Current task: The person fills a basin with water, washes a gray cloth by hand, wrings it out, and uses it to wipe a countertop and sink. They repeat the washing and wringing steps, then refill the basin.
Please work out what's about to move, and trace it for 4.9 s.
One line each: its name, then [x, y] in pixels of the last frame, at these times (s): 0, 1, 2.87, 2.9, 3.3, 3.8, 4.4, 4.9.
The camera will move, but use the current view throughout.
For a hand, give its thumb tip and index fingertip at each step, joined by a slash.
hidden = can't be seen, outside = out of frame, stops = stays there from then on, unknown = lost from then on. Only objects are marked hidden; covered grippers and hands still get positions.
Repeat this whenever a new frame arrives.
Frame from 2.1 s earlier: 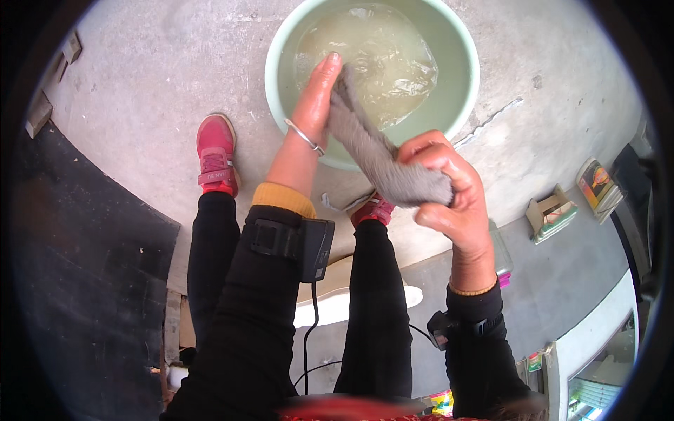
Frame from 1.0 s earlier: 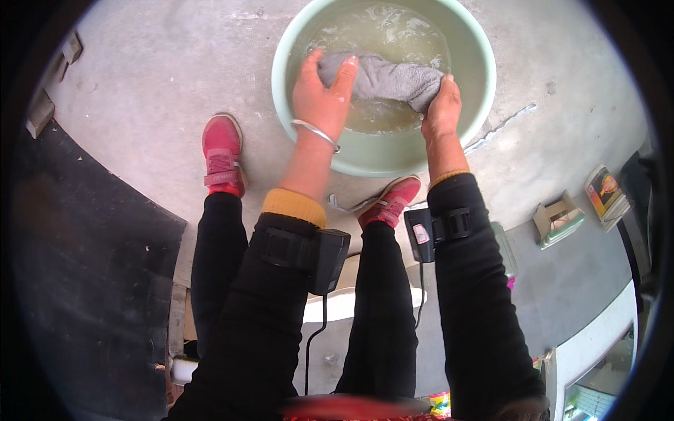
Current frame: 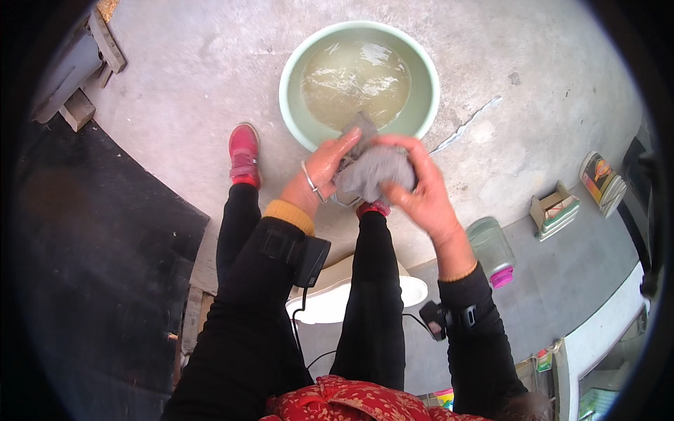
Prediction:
gray cloth: [373, 168] [372, 151] [408, 198] [408, 199] [407, 179] [397, 158] [421, 181] [402, 402]
left hand: [358, 132]/[370, 138] [376, 147]/[396, 148] [413, 210]/[431, 209] [419, 214]/[431, 206] [435, 196]/[417, 173] [419, 164]/[398, 145] [409, 207]/[390, 170] [345, 420]/[391, 378]
right hand: [389, 183]/[380, 152] [362, 99]/[362, 99] [431, 121]/[437, 156] [423, 122]/[433, 157] [376, 141]/[394, 164] [395, 105]/[396, 132] [448, 161]/[438, 145] [466, 420]/[491, 379]

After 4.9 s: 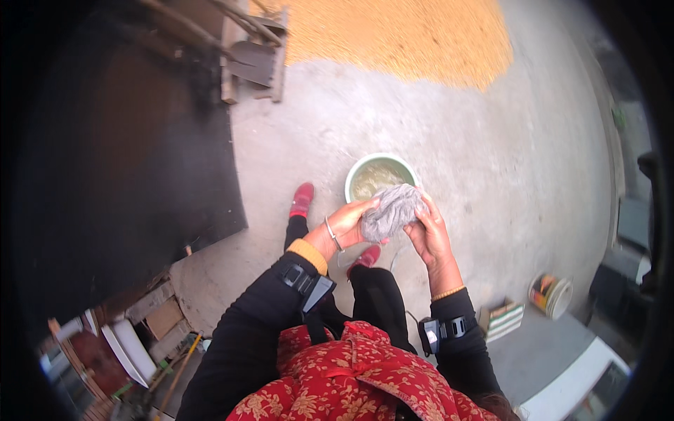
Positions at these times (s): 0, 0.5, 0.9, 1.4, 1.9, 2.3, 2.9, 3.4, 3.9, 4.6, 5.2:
gray cloth: [393, 212] [287, 235] [185, 292] [154, 347] [129, 362] [139, 354] [84, 326] [90, 308] [81, 265] [74, 230] [77, 246]
left hand: [377, 203]/[389, 205] [252, 235]/[260, 216] [170, 303]/[163, 286] [149, 367]/[145, 354] [133, 366]/[127, 356] [127, 352]/[125, 341] [122, 363]/[121, 359] [104, 339]/[100, 337] [108, 328]/[97, 323] stops
right hand: [416, 209]/[416, 188] [344, 265]/[328, 243] [192, 298]/[182, 283] [142, 322]/[151, 319] [121, 320]/[142, 324] [124, 331]/[134, 345] [66, 315]/[73, 316] [99, 319]/[91, 314] [86, 272]/[78, 263] [76, 237]/[70, 228] [82, 253]/[74, 246]

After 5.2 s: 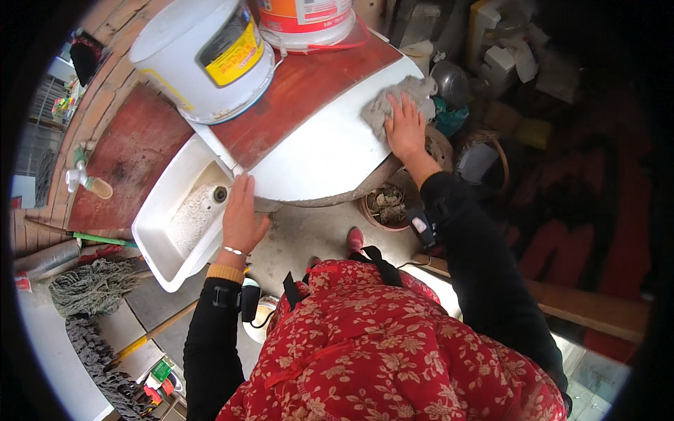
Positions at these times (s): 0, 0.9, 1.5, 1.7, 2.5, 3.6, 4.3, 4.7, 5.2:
gray cloth: [398, 108] [309, 186] [435, 149] [436, 124] [428, 148] [437, 148] [414, 93] [293, 165] [379, 105]
white curved board: [332, 145] [332, 145] [339, 138] [344, 145] [338, 149] [343, 149] [335, 160] [354, 146] [336, 159]
left hand: [262, 215]/[251, 177] [257, 198]/[254, 174] [251, 181]/[242, 175] [258, 184]/[239, 176] [268, 187]/[243, 177] [268, 198]/[244, 183] [286, 195]/[284, 196] [287, 200]/[284, 187] [279, 207]/[278, 200]
right hand: [387, 120]/[391, 96] [319, 196]/[309, 187] [453, 118]/[438, 120] [440, 98]/[428, 103] [434, 111]/[420, 114] [441, 117]/[432, 124] [436, 79]/[416, 72] [280, 186]/[282, 160] [375, 113]/[375, 97]

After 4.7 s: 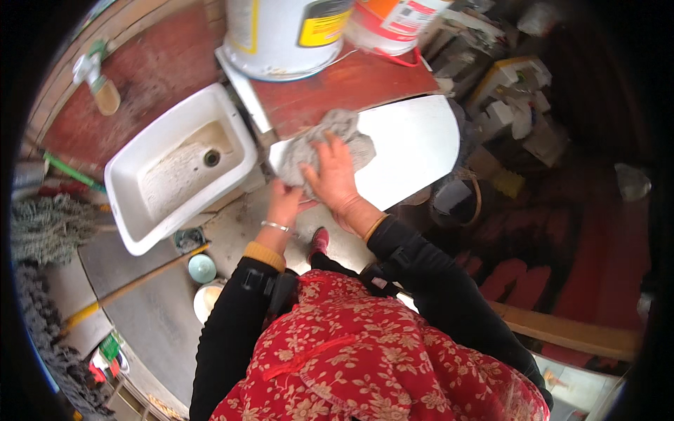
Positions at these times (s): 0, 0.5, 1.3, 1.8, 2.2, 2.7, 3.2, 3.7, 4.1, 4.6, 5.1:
gray cloth: [324, 151] [409, 123] [453, 183] [419, 172] [415, 158] [430, 166] [430, 145] [322, 110] [358, 103] stops
white curved board: [384, 153] [365, 157] [380, 150] [367, 145] [367, 139] [373, 138] [367, 147] [378, 132] stops
white bucket with yellow and black label: [286, 36] [286, 36] [286, 36] [286, 36] [286, 36] [286, 36] [286, 36] [286, 36] [286, 36] [286, 36] [277, 12]
left hand: [302, 184]/[299, 169] [292, 188]/[289, 180] [289, 185]/[286, 179] [285, 170]/[274, 180] [283, 165]/[269, 179] [278, 160]/[264, 174] [297, 161]/[279, 175] [290, 143]/[273, 106] [282, 144]/[273, 111] [241, 74]/[233, 82] [226, 78]/[224, 85]
right hand: [304, 167]/[315, 142] [403, 130]/[407, 116] [463, 176]/[463, 176] [428, 164]/[433, 160] [423, 149]/[429, 146] [449, 157]/[437, 150] [456, 137]/[433, 126] [299, 116]/[307, 90] [342, 107]/[352, 88] stops

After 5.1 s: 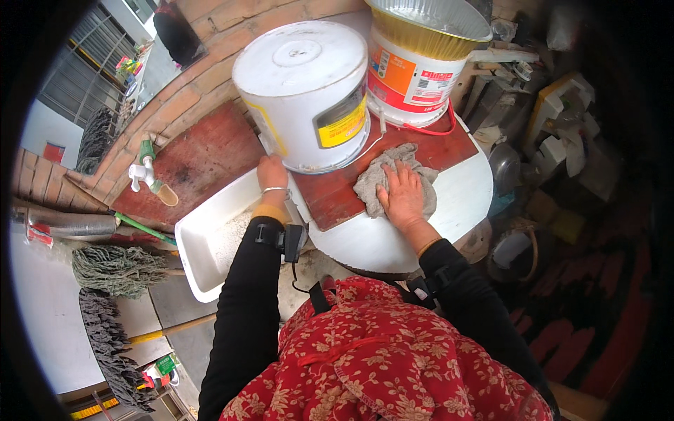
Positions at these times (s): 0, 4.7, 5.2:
gray cloth: [395, 182] [304, 163] [318, 209]
right hand: [380, 188]/[388, 165] [286, 180]/[278, 168] [309, 226]/[301, 215]

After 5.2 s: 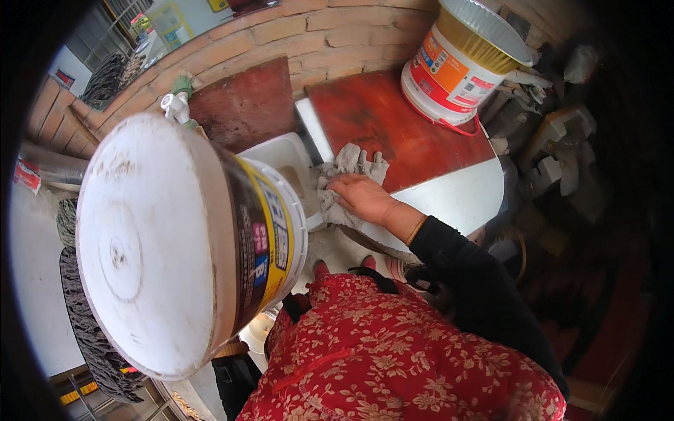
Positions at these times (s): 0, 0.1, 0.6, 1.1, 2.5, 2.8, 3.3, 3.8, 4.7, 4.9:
gray cloth: [351, 184] [356, 195] [443, 224] [423, 215] [393, 184] [396, 186] [412, 212] [458, 226] [468, 157] [468, 158]
white bucket with yellow and black label: hidden hidden [320, 75] [370, 70] [359, 79] [365, 76] [361, 75] [367, 70] stops
right hand: [339, 200]/[331, 188] [346, 211]/[340, 199] [463, 210]/[446, 200] [433, 196]/[421, 175] [412, 152]/[392, 151] [416, 158]/[397, 156] [439, 193]/[421, 185] [478, 211]/[462, 199] [466, 155]/[473, 144] [465, 154]/[473, 143]

